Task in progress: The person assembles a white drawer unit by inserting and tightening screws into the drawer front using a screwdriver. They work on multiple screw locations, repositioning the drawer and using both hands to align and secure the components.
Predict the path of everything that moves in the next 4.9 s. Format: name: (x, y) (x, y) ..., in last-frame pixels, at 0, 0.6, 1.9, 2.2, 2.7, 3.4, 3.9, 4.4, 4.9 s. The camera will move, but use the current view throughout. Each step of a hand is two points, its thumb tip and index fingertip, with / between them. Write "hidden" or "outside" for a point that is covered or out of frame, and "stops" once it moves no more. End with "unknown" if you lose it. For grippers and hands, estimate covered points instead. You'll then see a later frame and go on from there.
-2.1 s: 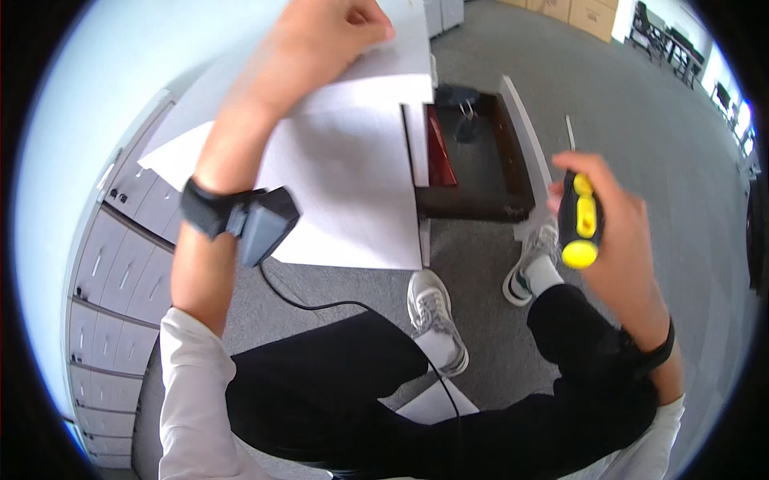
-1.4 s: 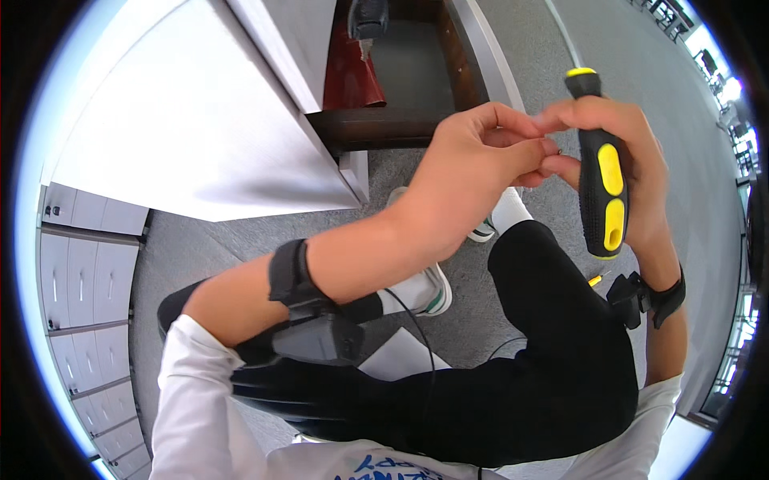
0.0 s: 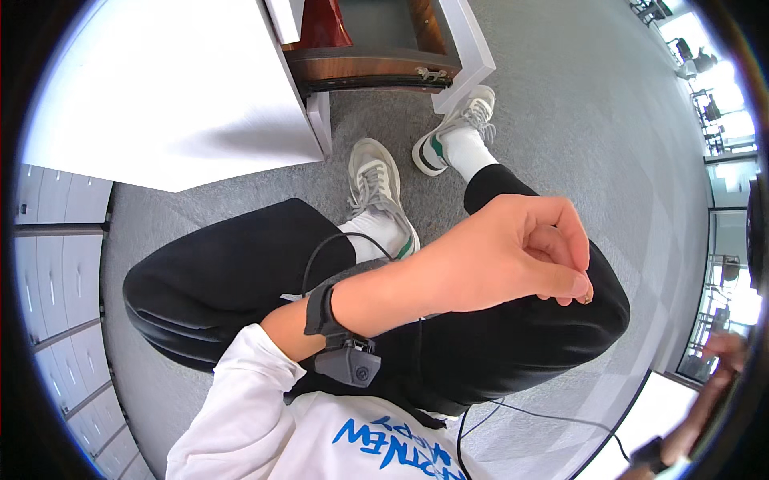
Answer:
black and yellow screwdriver: (696, 258) (604, 270) (469, 137) (458, 137) (455, 126) (450, 119) (447, 115) stops
small metal screw: (585, 298) (555, 219) (440, 104) (434, 102) (431, 84) (427, 77) (424, 75) stops
left hand: (582, 286)/(575, 264) (546, 207)/(541, 188) (405, 77)/(401, 72) (405, 77)/(404, 73) (408, 79)/(411, 78) (404, 75)/(413, 74) stops

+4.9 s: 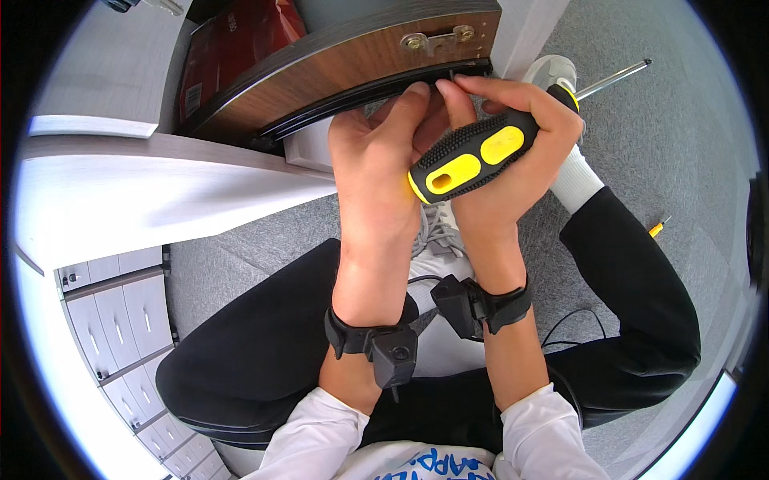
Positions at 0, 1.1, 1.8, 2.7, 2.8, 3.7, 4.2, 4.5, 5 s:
black and yellow screwdriver: (501, 144) (500, 148) (499, 143) (500, 145) (498, 144) (536, 179) (521, 274) (508, 279) (495, 276)
left hand: (417, 85)/(433, 81) (422, 83)/(419, 72) (419, 85)/(422, 72) (424, 89)/(425, 73) (425, 91)/(423, 72) (429, 87)/(424, 69) (429, 86)/(418, 62) stops
right hand: (439, 89)/(493, 88) (442, 90)/(501, 92) (441, 83)/(495, 76) (438, 86)/(499, 82) (439, 87)/(501, 85) (497, 120)/(531, 115) (533, 288)/(510, 272) (521, 277)/(511, 267) (496, 134)/(498, 124)

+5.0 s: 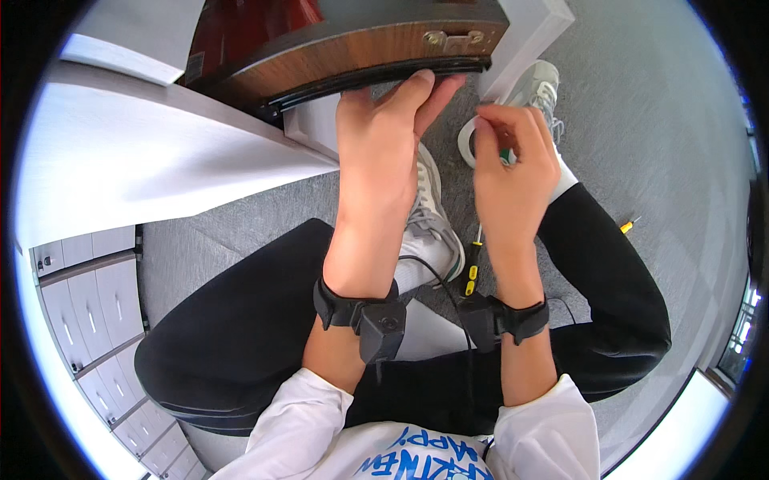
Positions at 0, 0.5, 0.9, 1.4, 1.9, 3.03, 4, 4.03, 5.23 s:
right hand: (483, 123)/(485, 114) (474, 194)/(467, 181) (448, 194)/(449, 186) (468, 172)/(466, 168) (503, 118)/(496, 121) (462, 88)/(473, 82) (455, 81)/(465, 79) (455, 82)/(464, 79) (456, 87)/(470, 82)

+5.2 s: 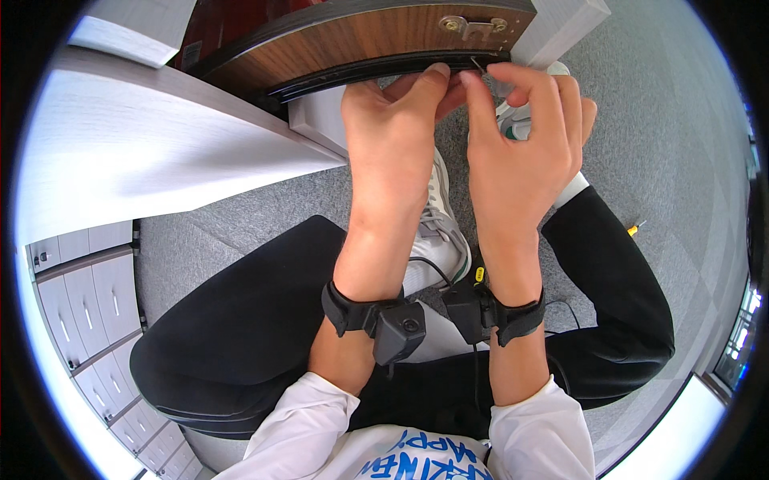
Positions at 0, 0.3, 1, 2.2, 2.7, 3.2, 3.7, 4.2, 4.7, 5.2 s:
small metal screw: (477, 65) hidden hidden (478, 84) (474, 71) (469, 65) (464, 65) (463, 65) (471, 66) (474, 65)
left hand: (440, 66)/(433, 47) (443, 66)/(443, 50) (438, 65)/(444, 52) (441, 68)/(439, 54) (441, 68)/(438, 54) (436, 65)/(439, 57) (438, 65)/(443, 65) (439, 66)/(444, 62) (437, 67)/(434, 52) (437, 66)/(436, 51)
right hand: (475, 82)/(491, 77) (487, 100)/(499, 98) (444, 113)/(437, 104) (484, 98)/(493, 94) (478, 86)/(488, 80) (478, 83)/(487, 77) (475, 79)/(482, 72) (464, 77)/(480, 70) (475, 87)/(482, 78) (480, 88)/(485, 79)

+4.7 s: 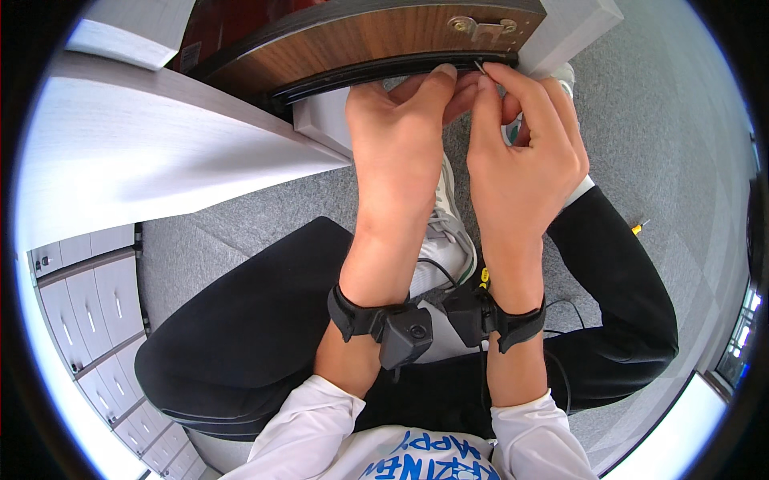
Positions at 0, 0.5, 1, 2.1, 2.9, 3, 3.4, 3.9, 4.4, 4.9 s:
right hand: (484, 89)/(491, 80) (488, 90)/(494, 80) (485, 83)/(494, 82) (479, 76)/(492, 79) (479, 80)/(492, 80) (479, 79)/(493, 81) (475, 70)/(490, 80) (476, 79)/(491, 80) (484, 71)/(500, 75) (476, 74)/(485, 72)

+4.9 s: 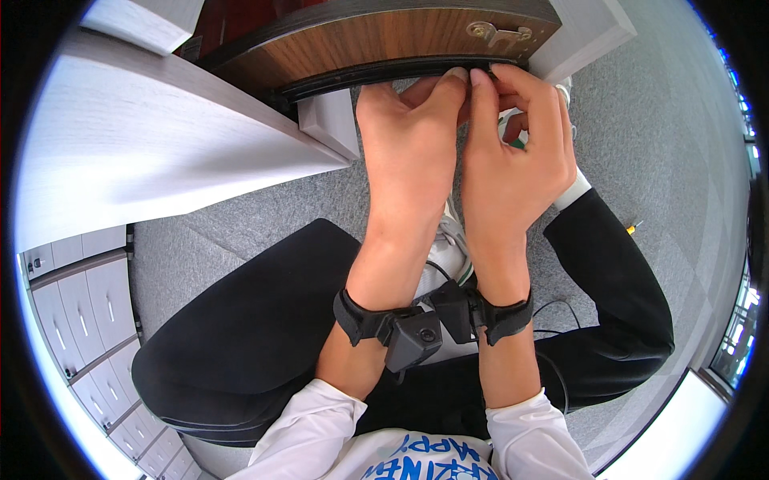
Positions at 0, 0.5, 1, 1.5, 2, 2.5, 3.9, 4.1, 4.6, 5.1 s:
left hand: (459, 76)/(454, 68) (469, 68)/(448, 49) (465, 70)/(447, 51) (466, 71)/(444, 49) (461, 75)/(437, 51) (461, 75)/(440, 52) (460, 76)/(442, 56) (457, 75)/(440, 56) (455, 78)/(436, 58) (462, 77)/(447, 54)
right hand: (485, 79)/(495, 77) (492, 78)/(505, 77) (487, 77)/(500, 82) (489, 72)/(500, 73) (483, 77)/(497, 79) (483, 83)/(498, 92) (481, 81)/(494, 81) (484, 85)/(494, 86) (483, 81)/(492, 85) (486, 247)/(496, 252)

